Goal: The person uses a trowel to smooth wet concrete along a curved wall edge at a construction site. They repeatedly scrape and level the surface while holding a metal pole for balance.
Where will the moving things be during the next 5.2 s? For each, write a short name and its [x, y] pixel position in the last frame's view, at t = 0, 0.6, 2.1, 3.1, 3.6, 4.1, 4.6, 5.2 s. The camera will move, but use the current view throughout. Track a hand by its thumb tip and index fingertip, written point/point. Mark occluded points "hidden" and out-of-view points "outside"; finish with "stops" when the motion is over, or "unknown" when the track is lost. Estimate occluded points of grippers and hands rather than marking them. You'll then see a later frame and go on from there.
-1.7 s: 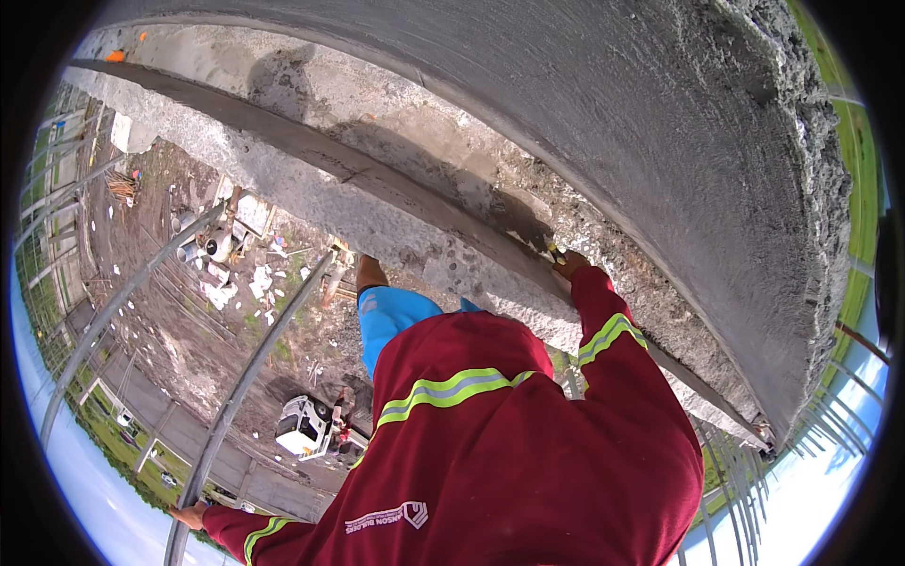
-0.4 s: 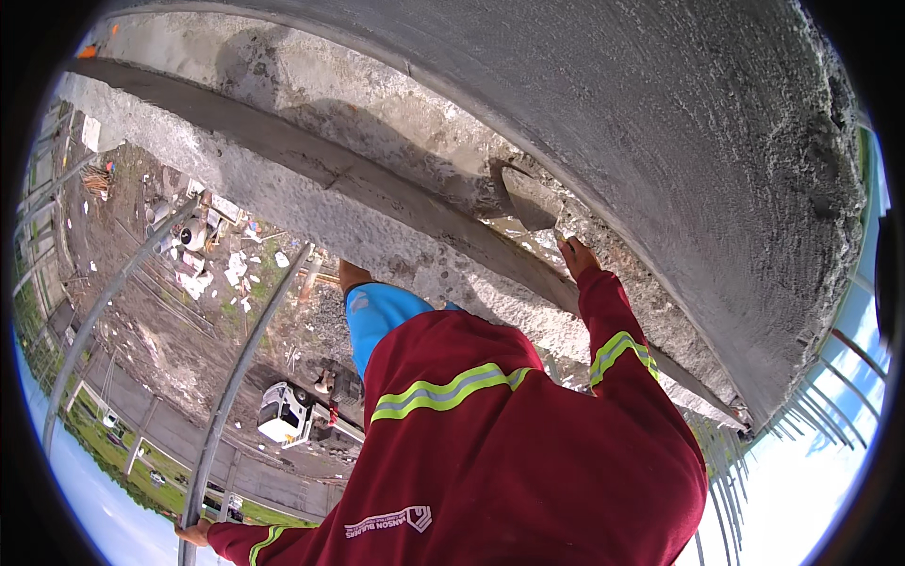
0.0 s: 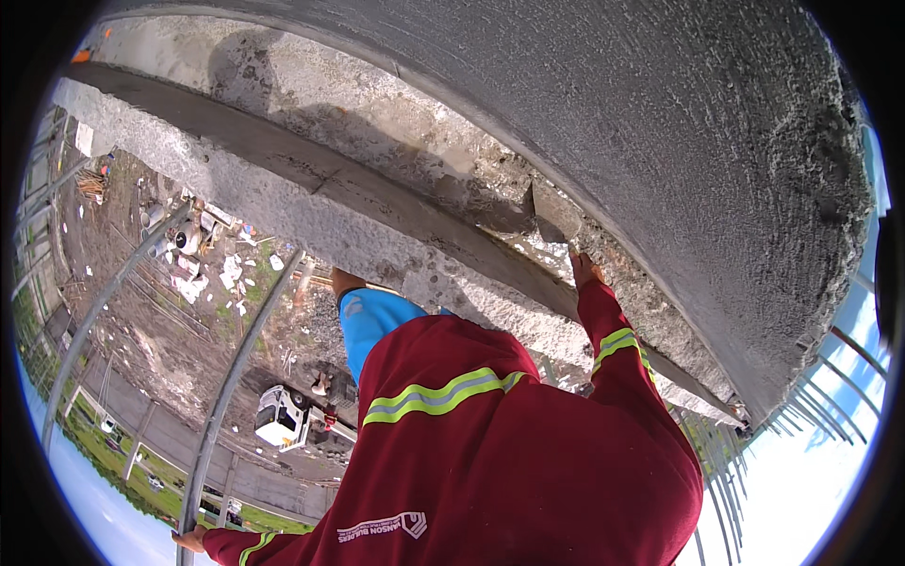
metal trowel with yellow handle: [559, 221] [572, 241] [514, 202] [474, 141] [462, 147] [489, 172] [440, 159] [519, 206]
right hand: [571, 252]/[577, 256] [585, 275]/[589, 281] [525, 221]/[535, 227] [479, 183]/[497, 174] [479, 168]/[491, 175] [508, 200]/[520, 214] [471, 194]/[484, 195] [535, 242]/[537, 253]

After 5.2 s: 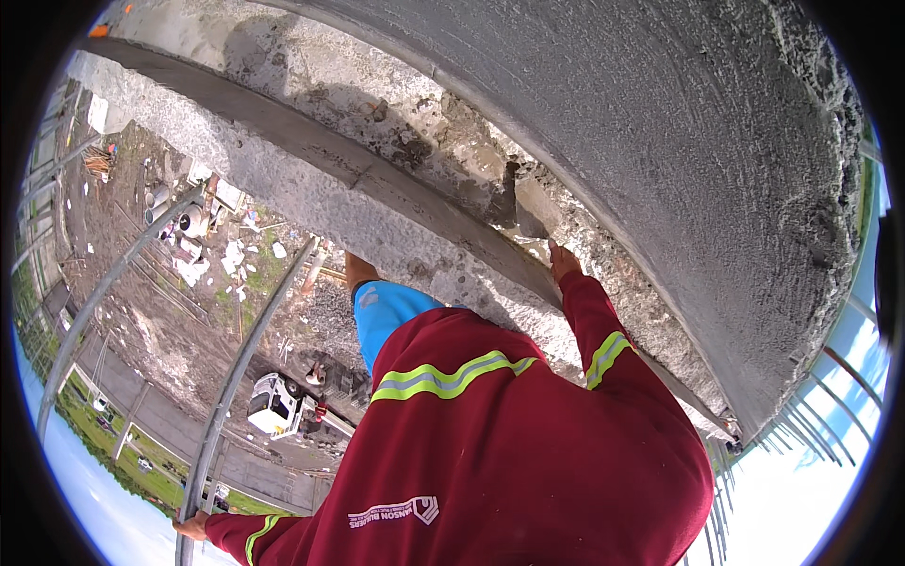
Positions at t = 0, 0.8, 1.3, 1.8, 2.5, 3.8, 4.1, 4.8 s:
metal trowel with yellow handle: [536, 212] [543, 201] [542, 200] [524, 175] [498, 156] [436, 110] [548, 226] [513, 219]
right hand: [550, 248]/[550, 258] [558, 227]/[565, 240] [558, 236]/[563, 245] [543, 213]/[556, 217] [515, 198]/[530, 198] [467, 150]/[483, 141] [563, 244]/[573, 251] [530, 237]/[544, 244]

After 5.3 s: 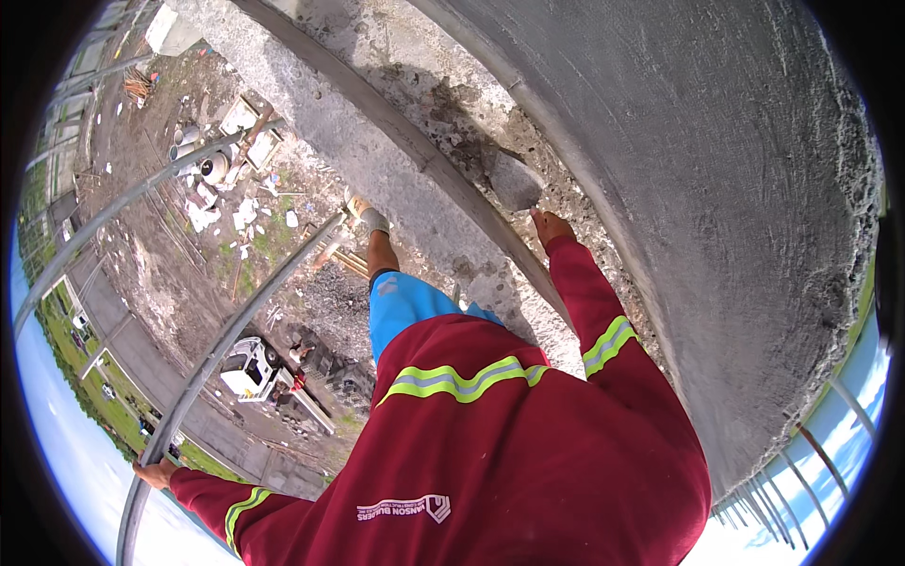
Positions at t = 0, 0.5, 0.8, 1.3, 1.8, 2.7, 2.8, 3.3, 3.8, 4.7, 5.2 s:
metal trowel with yellow handle: [515, 184] [477, 150] [506, 130] [544, 200] [527, 176] [522, 194] [519, 188] [550, 186] [520, 160] [511, 163] [530, 165]
right hand: [533, 212]/[542, 225] [490, 170]/[503, 180] [520, 180]/[539, 172] [560, 230]/[565, 242] [540, 215]/[548, 226] [544, 225]/[553, 241] [531, 213]/[540, 227] [560, 210]/[564, 229] [535, 202]/[545, 211] [527, 187]/[537, 204] [545, 204]/[550, 220]

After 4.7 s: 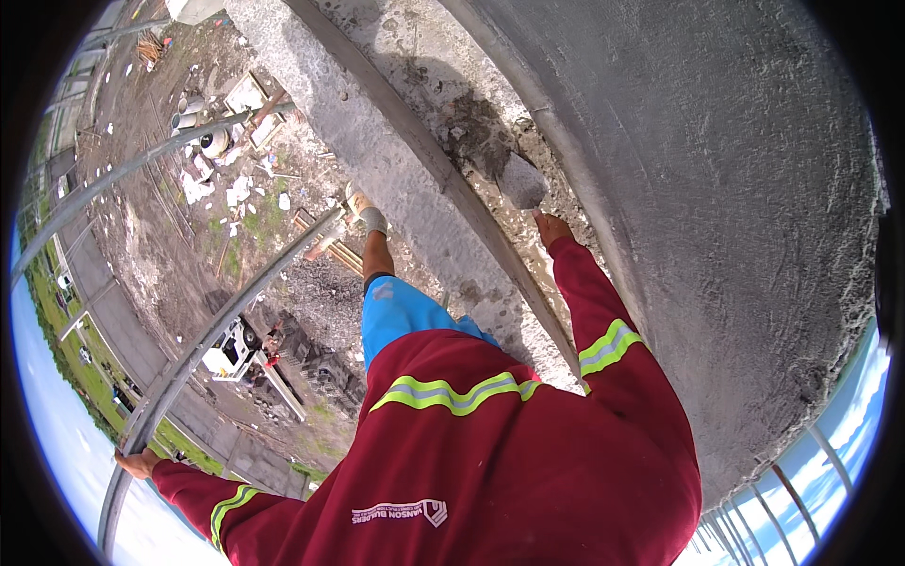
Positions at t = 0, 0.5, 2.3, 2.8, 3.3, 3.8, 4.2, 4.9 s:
metal trowel with yellow handle: [522, 184] [540, 188] [486, 161] [534, 157] [546, 206] [501, 151] [529, 164] [524, 151]
right hand: [535, 210]/[541, 227] [550, 229]/[552, 245] [509, 201]/[521, 209] [537, 186]/[544, 197] [551, 225]/[548, 251] [518, 194]/[523, 207] [540, 200]/[536, 225] [533, 181]/[533, 199]

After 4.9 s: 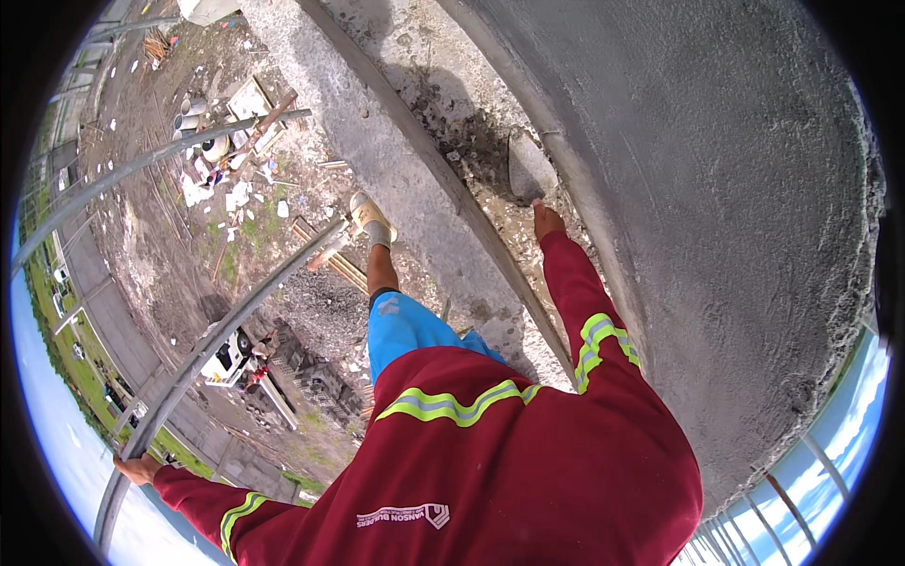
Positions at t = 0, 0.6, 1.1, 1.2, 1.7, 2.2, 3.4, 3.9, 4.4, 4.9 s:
metal trowel with yellow handle: [530, 171] [532, 231] [490, 171] [496, 169] [499, 170] [486, 143] [527, 126] [541, 149] [530, 192] [539, 164]
right hand: [538, 201]/[538, 218] [546, 257]/[553, 276] [499, 200]/[511, 214] [494, 191]/[507, 207] [501, 189]/[508, 213] [509, 173]/[511, 195] [515, 155]/[536, 153] [522, 186]/[537, 189] [536, 231]/[528, 245] [532, 207]/[541, 215]

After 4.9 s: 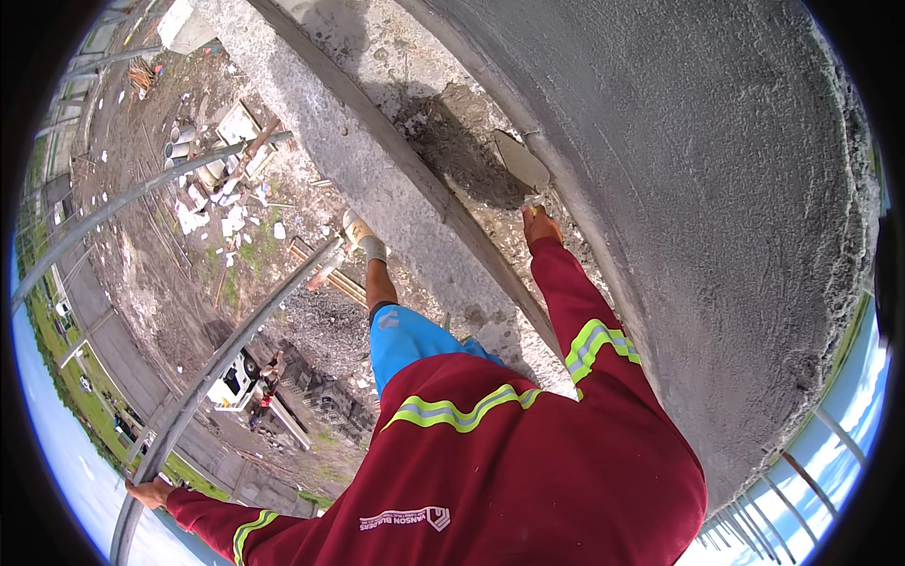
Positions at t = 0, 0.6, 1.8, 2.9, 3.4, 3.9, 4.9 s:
metal trowel with yellow handle: [525, 166] [525, 166] [506, 124] [510, 128] stops
right hand: [521, 209]/[531, 216] [521, 202]/[531, 207] [493, 153]/[507, 152] [502, 157]/[519, 157] [496, 168]/[507, 174] [499, 155]/[511, 164] [504, 163]/[504, 186]

